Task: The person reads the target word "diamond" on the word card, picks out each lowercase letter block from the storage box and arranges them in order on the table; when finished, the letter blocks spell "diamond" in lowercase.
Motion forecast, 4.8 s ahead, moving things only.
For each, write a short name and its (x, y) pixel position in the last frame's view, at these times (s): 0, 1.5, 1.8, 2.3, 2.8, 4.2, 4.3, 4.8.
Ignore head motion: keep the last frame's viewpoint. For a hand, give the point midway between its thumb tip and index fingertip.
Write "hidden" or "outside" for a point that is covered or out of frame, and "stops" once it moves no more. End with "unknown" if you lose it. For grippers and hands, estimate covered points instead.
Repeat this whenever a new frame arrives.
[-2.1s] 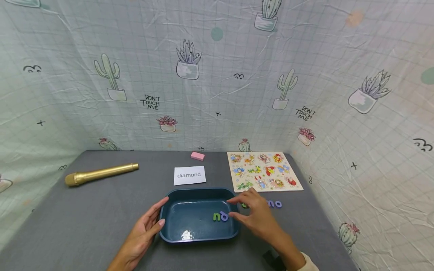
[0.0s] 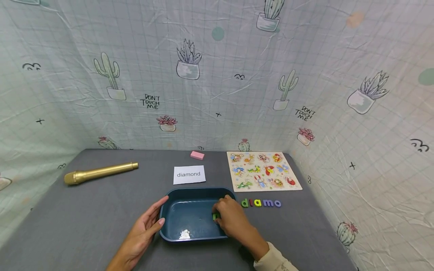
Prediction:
green letter n: (216, 216) (217, 205) (226, 201) (239, 197) (254, 197) (280, 199) (282, 199) (286, 201)
right hand: (213, 220) (215, 207) (223, 202) (237, 198) (253, 198) (279, 201) (280, 201) (284, 204)

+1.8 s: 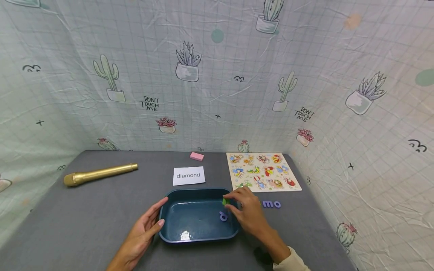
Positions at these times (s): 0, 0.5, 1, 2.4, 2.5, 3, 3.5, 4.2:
green letter n: (225, 202) (239, 198) (253, 197) (280, 200) (281, 200) (285, 202) (286, 204) hidden
right hand: (223, 203) (237, 199) (252, 199) (278, 202) (279, 202) (284, 205) (284, 206) (269, 196)

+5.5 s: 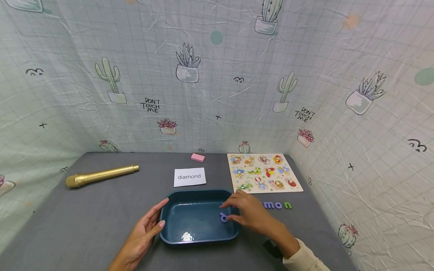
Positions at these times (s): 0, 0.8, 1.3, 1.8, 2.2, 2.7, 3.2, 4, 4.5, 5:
purple letter d: (224, 218) (224, 217) (223, 217) (222, 217) (218, 215) (219, 211) (224, 204) (238, 199) (256, 197) (272, 197)
right hand: (222, 215) (218, 221) (220, 221) (218, 221) (215, 218) (216, 214) (222, 207) (237, 202) (256, 200) (272, 200)

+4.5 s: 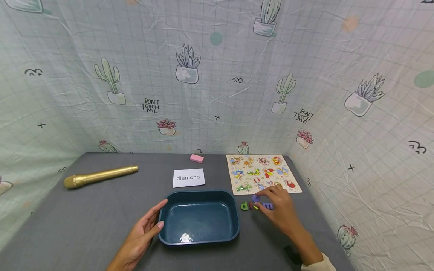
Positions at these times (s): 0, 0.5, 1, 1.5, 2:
purple letter d: (256, 198) (272, 198) (283, 200) (294, 202) (299, 206)
right hand: (255, 201) (271, 201) (282, 202) (291, 204) (298, 208)

